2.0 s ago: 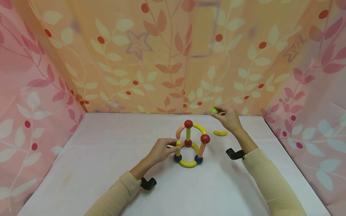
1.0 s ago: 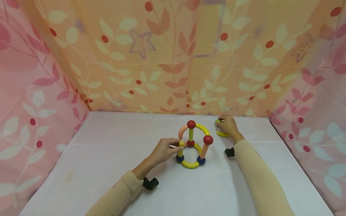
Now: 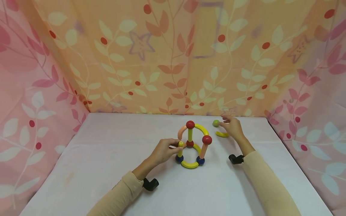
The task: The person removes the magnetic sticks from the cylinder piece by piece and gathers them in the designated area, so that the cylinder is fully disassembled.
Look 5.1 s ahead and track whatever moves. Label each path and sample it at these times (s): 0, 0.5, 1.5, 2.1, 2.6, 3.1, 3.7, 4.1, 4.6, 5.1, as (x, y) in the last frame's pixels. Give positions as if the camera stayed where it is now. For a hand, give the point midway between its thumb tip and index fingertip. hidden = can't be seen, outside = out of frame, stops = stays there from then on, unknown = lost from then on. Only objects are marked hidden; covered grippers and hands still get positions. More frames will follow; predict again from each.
left hand: (182, 146) (182, 147) (182, 150) (179, 153) (180, 156) stops
right hand: (220, 119) (217, 116) (186, 137) (179, 144) (178, 147) stops

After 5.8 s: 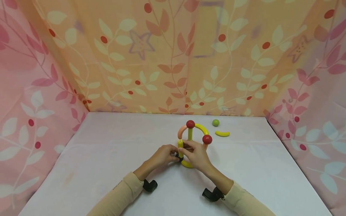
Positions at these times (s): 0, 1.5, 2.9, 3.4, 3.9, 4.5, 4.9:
straight yellow magnetic stick: (181, 149) (230, 122) (233, 148) (234, 148) (239, 149) stops
left hand: (179, 158) (179, 158) (179, 157) (179, 157) (178, 155) (174, 137) (179, 132)
right hand: (178, 146) (229, 118) (230, 149) (230, 149) (221, 139) (208, 125) (196, 122)

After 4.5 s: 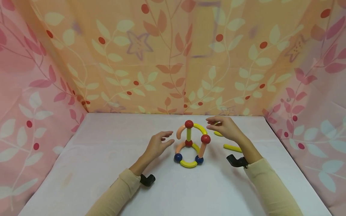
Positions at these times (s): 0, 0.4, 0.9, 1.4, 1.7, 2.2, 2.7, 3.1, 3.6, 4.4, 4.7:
curved peach magnetic stick: (180, 130) (180, 130) (180, 130) (180, 130) (180, 130) (180, 130) (180, 131) (177, 134) (159, 134) (122, 133) (111, 138)
left hand: (173, 137) (178, 132) (181, 130) (182, 130) (181, 130) (181, 130) (181, 131) (178, 135) (159, 134) (121, 132) (110, 137)
right hand: (207, 124) (194, 122) (186, 123) stops

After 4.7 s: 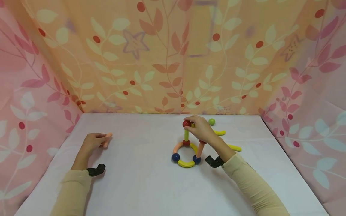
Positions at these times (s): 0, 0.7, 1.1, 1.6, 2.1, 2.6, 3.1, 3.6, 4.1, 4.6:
curved yellow magnetic stick: (193, 125) (193, 125) hidden hidden hidden (197, 126) (197, 128) (197, 130) (197, 132) (198, 134)
left hand: (107, 137) (101, 142) (105, 138) (143, 128) (179, 124) (188, 122) (188, 122) (188, 122) (188, 123) (186, 126)
right hand: (183, 125) (184, 122) (184, 121) (186, 120) (189, 120) (193, 124) (192, 128) (192, 128) (193, 128) (194, 131)

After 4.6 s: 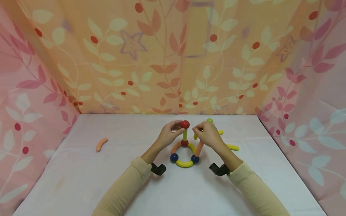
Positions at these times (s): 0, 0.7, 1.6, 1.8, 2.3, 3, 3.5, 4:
curved yellow magnetic stick: (196, 134) (195, 136) (192, 141) (193, 145) (193, 146) (193, 147) (191, 146) (182, 145)
left hand: (184, 126) (180, 141) (190, 143) (191, 145) (194, 147) (193, 145) (192, 145) (182, 144)
right hand: (193, 131) (195, 136) (192, 141) (193, 141) (194, 142) (199, 142) stops

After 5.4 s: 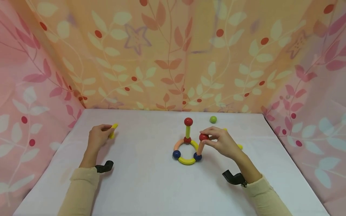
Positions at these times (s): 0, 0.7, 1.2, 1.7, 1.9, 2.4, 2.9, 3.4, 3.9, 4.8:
curved yellow magnetic stick: (113, 130) (109, 137) (109, 138) stops
red magnetic ball: (204, 137) (204, 137) (204, 137) (204, 137) (204, 137) (204, 137) (202, 138) (204, 137) (220, 123) (225, 119)
left hand: (111, 128) (106, 137) (114, 134) (154, 139) (173, 144) (198, 144) (202, 145) (203, 147) stops
right hand: (200, 139) (200, 139) (200, 139) (199, 139) (199, 139) (200, 139) (199, 139) (203, 137) (217, 123) (224, 118)

